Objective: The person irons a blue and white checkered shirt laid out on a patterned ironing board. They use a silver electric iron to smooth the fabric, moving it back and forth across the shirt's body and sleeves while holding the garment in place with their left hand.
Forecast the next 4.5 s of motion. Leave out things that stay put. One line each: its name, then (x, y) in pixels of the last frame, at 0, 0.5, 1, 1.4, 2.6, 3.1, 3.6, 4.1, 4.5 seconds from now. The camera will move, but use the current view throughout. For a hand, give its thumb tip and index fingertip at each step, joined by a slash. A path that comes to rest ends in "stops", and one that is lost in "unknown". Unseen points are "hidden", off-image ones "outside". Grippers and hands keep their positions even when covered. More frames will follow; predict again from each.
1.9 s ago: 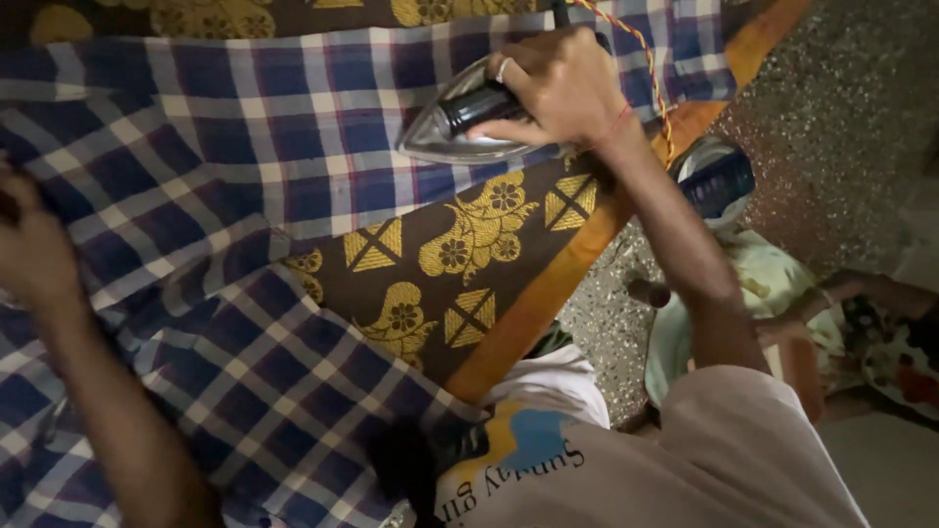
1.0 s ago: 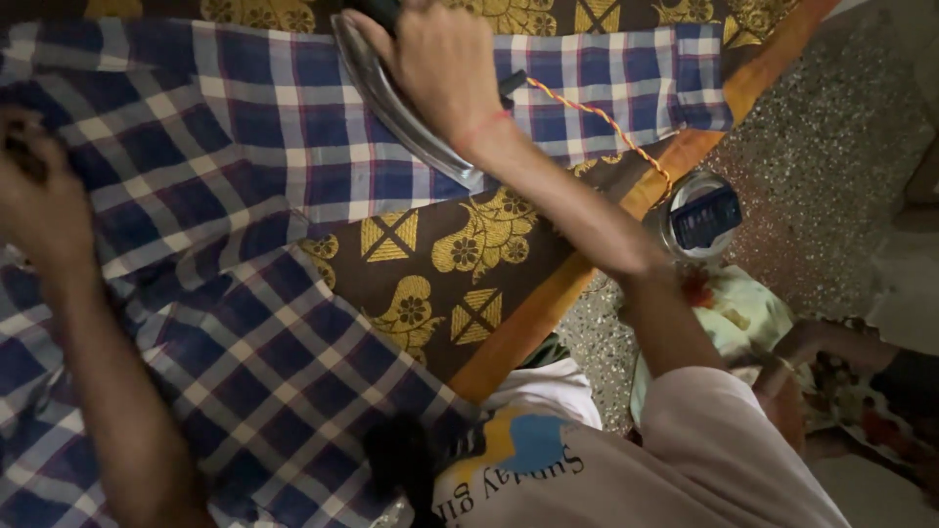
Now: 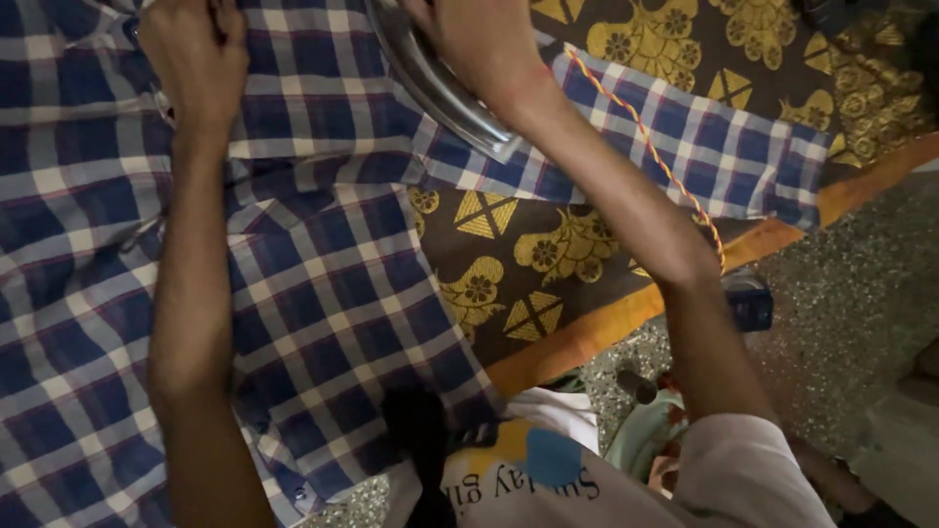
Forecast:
silver electric iron with black handle: (498, 85) (463, 74) (696, 168) (667, 158) (478, 97) (568, 116) (439, 116) outside outside
left hand: (214, 11)/(214, 19) (178, 3)/outside unknown

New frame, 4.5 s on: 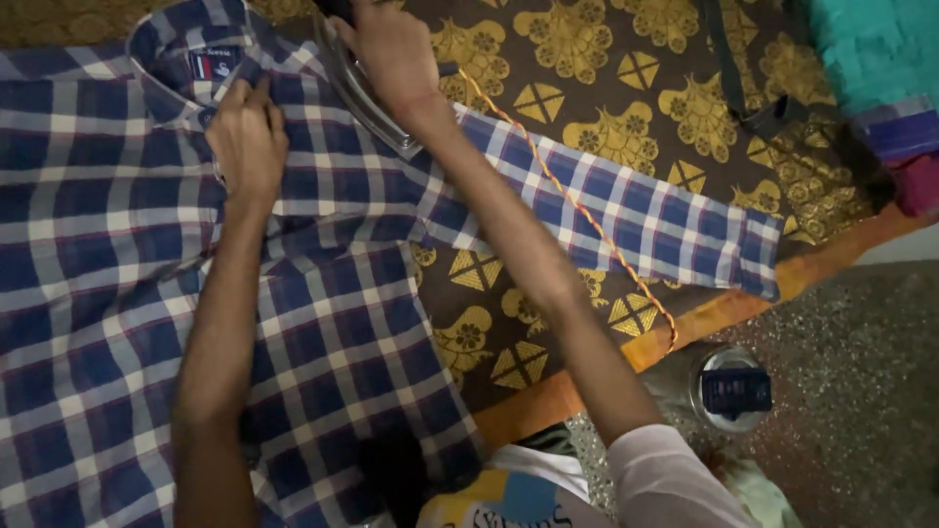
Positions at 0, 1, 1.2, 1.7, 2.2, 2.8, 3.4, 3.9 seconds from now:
silver electric iron with black handle: (370, 81) (652, 218) (588, 200) (504, 170) (418, 139) (655, 213) (557, 190) (401, 123)
right hand: (332, 23)/(362, 9) (658, 205)/(659, 173) (581, 177)/(585, 145) unknown

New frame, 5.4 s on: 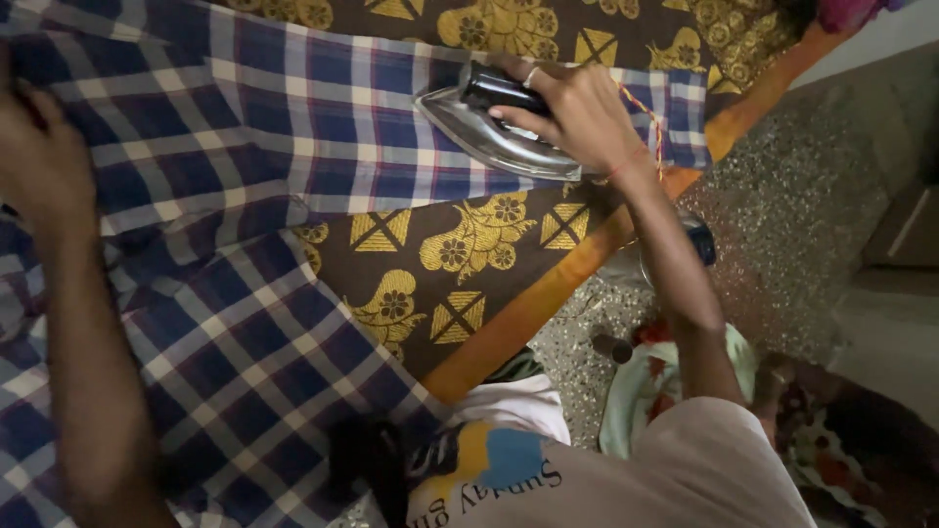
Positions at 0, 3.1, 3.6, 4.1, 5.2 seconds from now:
silver electric iron with black handle: (506, 123) (417, 120) (244, 69) (328, 93) (476, 136)
right hand: (497, 111)/(499, 56) (389, 104)/(409, 42) (179, 16)/(237, 20) unknown

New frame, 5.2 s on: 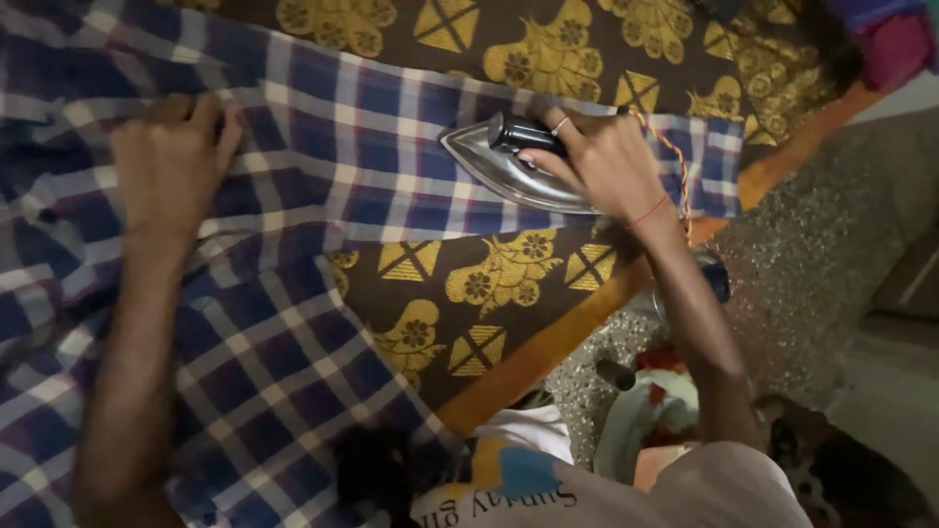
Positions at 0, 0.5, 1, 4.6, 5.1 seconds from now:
silver electric iron with black handle: (528, 161) (336, 100) (329, 107) hidden (411, 165)
left hand: (220, 123)/(205, 128) (177, 78)/(160, 94) (143, 86)/(137, 90) (96, 54)/(93, 82) (128, 93)/(114, 101)
right hand: (530, 157)/(548, 108) (291, 46)/(327, 5) (322, 84)/(319, 28) unknown

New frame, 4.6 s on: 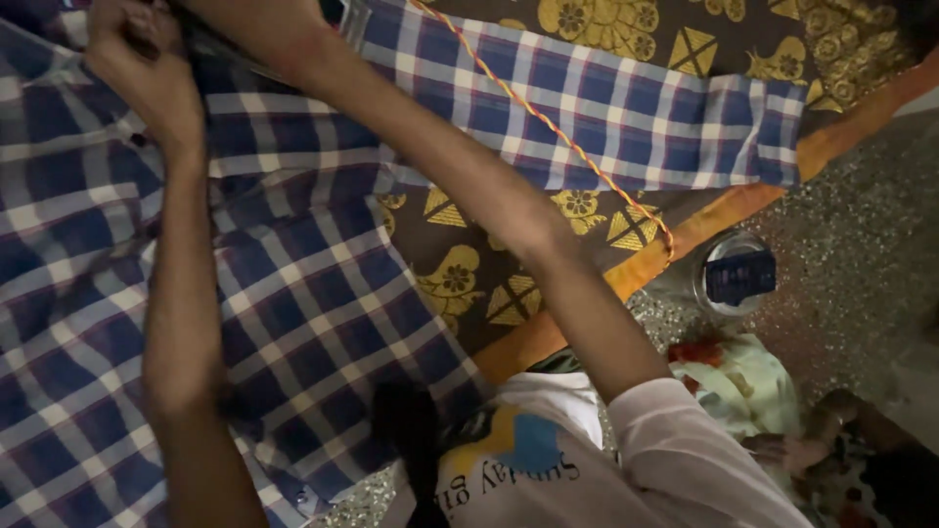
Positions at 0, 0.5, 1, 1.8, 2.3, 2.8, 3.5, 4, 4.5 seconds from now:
silver electric iron with black handle: hidden (437, 114) (595, 133) (354, 51) (365, 72) (378, 95) (539, 123) (425, 91) (298, 55)
left hand: (155, 2)/(151, 30) (183, 44)/(171, 50) (175, 87)/(176, 78) (144, 4)/(147, 53) outside/(119, 6) (117, 25)/(125, 39) (114, 34)/(129, 56) (77, 23)/(100, 63) (89, 16)/(104, 34)

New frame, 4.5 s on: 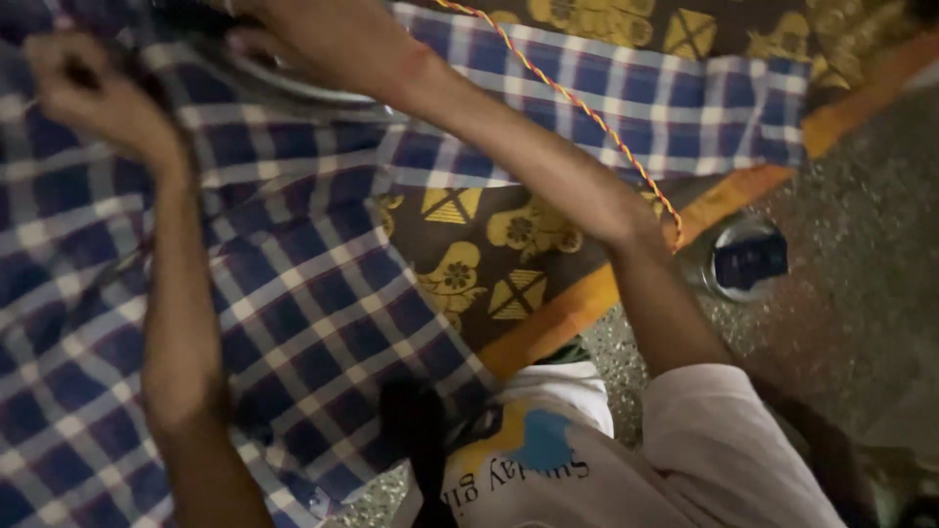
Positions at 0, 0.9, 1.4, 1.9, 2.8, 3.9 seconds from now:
silver electric iron with black handle: (286, 59) (532, 97) (403, 80) (259, 62) (535, 149) (243, 41)
left hand: (73, 32)/(89, 51) (126, 64)/(50, 20) (118, 40)/outside (118, 72)/(110, 61) (131, 99)/(135, 100) (116, 46)/(89, 16)
right hand: (253, 51)/(226, 4) (532, 91)/(512, 30) unknown

